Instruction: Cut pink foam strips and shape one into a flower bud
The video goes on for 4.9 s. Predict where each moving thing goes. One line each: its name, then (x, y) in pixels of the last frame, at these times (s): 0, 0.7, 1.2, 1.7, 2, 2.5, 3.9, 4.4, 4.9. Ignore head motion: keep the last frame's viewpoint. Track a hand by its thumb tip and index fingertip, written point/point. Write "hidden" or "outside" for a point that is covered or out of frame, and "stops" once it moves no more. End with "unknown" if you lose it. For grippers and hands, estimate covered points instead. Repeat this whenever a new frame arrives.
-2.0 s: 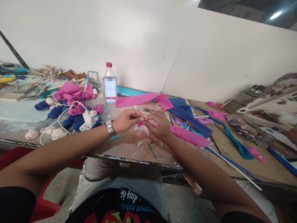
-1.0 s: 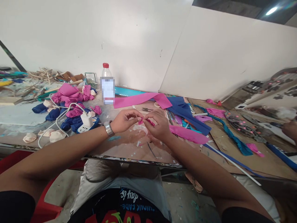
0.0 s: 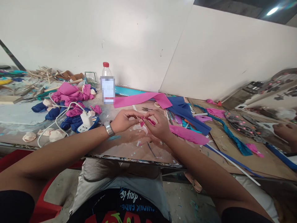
left hand: (143, 120)/(145, 117) (143, 122)/(142, 113) (143, 122)/(144, 115) (143, 121)/(142, 118) (143, 122)/(142, 124) (142, 128)/(138, 128) (142, 122)/(141, 121) (142, 123)/(143, 122) (144, 119)/(143, 122)

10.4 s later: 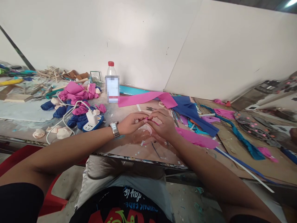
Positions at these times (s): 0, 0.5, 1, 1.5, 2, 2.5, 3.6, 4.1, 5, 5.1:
left hand: (149, 121)/(153, 123) (148, 118)/(153, 119) (149, 119)/(149, 123) (147, 117)/(147, 113) (147, 117)/(148, 115) (149, 120)/(147, 118) (146, 120)/(147, 114) (146, 119)/(145, 115) (147, 117)/(147, 116) (147, 119)/(147, 117)

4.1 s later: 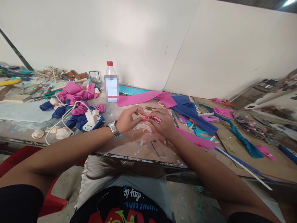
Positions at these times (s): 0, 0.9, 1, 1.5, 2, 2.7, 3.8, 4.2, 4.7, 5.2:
left hand: (146, 118)/(144, 115) (146, 117)/(147, 116) (147, 118)/(147, 116) (146, 117)/(146, 114) (146, 117)/(146, 115) (145, 115)/(146, 112) (146, 118)/(149, 114) (145, 120)/(149, 112) (146, 120)/(152, 110) (146, 119)/(149, 107)

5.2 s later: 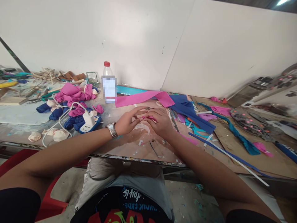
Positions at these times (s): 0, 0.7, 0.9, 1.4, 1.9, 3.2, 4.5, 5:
left hand: (143, 119)/(147, 107) (142, 116)/(143, 111) (143, 117)/(144, 115) (143, 117)/(144, 111) (144, 119)/(147, 112) (145, 118)/(147, 115) (145, 118)/(146, 111) (144, 116)/(144, 111)

